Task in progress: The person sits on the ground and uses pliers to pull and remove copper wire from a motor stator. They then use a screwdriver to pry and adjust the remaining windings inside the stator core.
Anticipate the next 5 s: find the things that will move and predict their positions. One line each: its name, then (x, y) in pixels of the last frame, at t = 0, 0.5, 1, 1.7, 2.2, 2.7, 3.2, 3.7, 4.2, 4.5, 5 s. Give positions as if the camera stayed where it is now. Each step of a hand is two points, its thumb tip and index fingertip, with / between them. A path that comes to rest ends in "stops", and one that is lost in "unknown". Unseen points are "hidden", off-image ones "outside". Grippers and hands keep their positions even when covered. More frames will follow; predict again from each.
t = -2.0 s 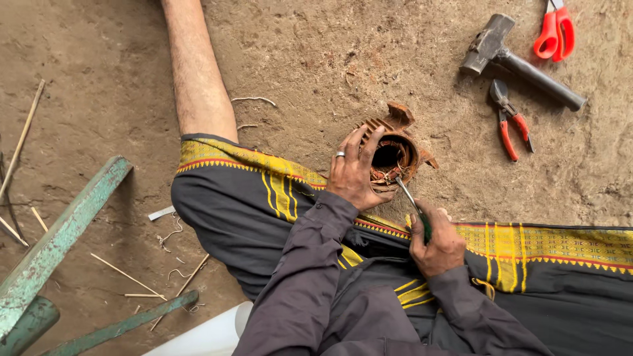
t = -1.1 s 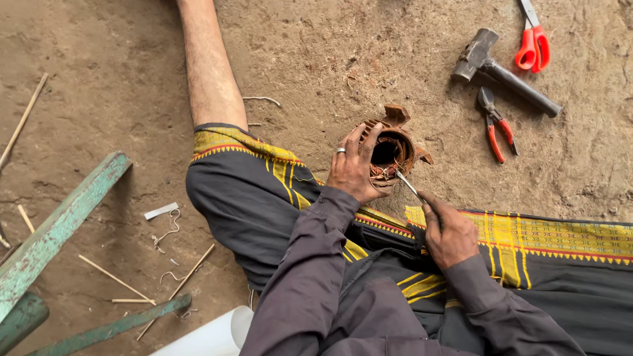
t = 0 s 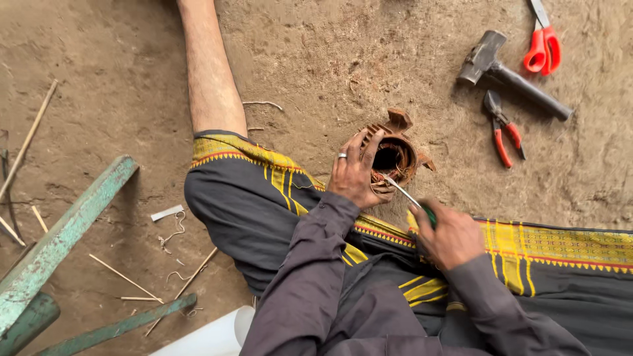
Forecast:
green-handled screwdriver: (416, 203) (419, 199) (420, 203) (411, 189) (407, 190) (390, 169) (390, 185) (408, 185) (407, 188) (424, 185) (464, 172)
rusty motor stator with copper windings: (390, 158) (389, 159) (386, 160) (382, 150) (380, 154) (378, 149) (375, 160) (376, 157) (373, 161) (376, 149) (374, 145)
left hand: (396, 199)/(378, 133) (395, 197)/(377, 133) (389, 197)/(377, 133) (385, 184)/(373, 121) (384, 188)/(371, 128) (388, 184)/(368, 122) (384, 191)/(363, 134) (383, 188)/(366, 130) (380, 194)/(362, 138) (381, 190)/(363, 124) (383, 166)/(374, 159)
right hand: (414, 210)/(421, 203) (414, 201)/(426, 208) (415, 205)/(418, 199) (404, 185)/(410, 183) (402, 191)/(406, 185) (387, 176)/(394, 180) (384, 188)/(392, 185) (402, 185)/(416, 191) (400, 188)/(412, 194) (421, 190)/(432, 190) (404, 171)/(408, 160)

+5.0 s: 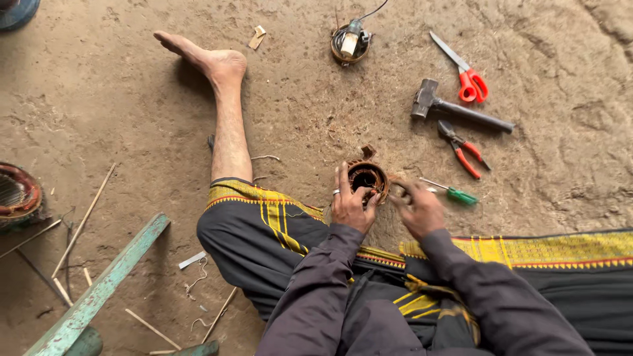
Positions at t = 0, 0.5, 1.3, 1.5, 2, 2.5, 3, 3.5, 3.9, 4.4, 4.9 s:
red-handled pliers: (460, 146) (460, 146) (460, 146) (460, 146) (460, 146) (460, 146) (460, 146) (460, 146) (454, 139) (460, 147) (460, 166)
rusty motor stator with copper windings: (365, 181) (365, 183) (364, 182) (363, 184) (361, 187) (362, 186) (366, 183) (367, 185) (366, 190) (364, 194) (374, 188)
left hand: (376, 197)/(368, 193) (374, 203)/(372, 186) (376, 179)/(370, 178) (368, 182)/(364, 175) (347, 189)/(353, 179) (378, 204)/(372, 205) (374, 205)/(373, 200) (381, 203)/(350, 174) (383, 212)/(347, 178) (383, 224)/(345, 183) (392, 217)/(353, 175)
right hand: (397, 200)/(399, 190) (383, 202)/(386, 200) (380, 223)/(382, 214) (381, 221)/(381, 211) (393, 204)/(384, 200) (393, 196)/(393, 188) (379, 184)/(382, 176) (451, 166)/(476, 145) (467, 142)/(480, 123) (468, 145)/(479, 135) (461, 182)/(463, 179)

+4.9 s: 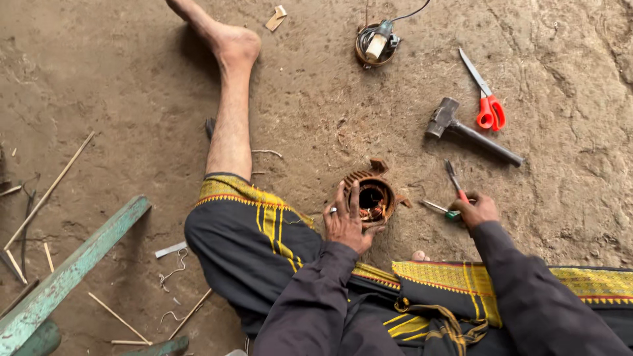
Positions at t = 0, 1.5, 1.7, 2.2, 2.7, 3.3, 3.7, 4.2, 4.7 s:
red-handled pliers: (460, 191) (423, 204) (422, 207) (430, 222) (417, 221) (408, 220) (408, 218) (405, 212) (407, 222)
rusty motor stator with copper windings: (371, 198) (382, 192) (382, 193) (381, 193) (370, 193) (367, 189) (367, 191) stops
left hand: (383, 229)/(352, 182) (394, 223)/(367, 178) (386, 226)/(367, 179) (389, 227)/(365, 173) (385, 223)/(382, 200) (371, 193)/(365, 190) (376, 197)/(370, 192) (374, 199)/(368, 195) (354, 195)/(355, 173)
right hand: (454, 203)/(455, 200) (426, 213)/(440, 216) (427, 220)/(446, 226) (461, 240)/(456, 219) (436, 238)/(437, 218) (426, 230)/(427, 213) (421, 229)/(422, 203) (422, 206)/(423, 194) (398, 234)/(406, 223)

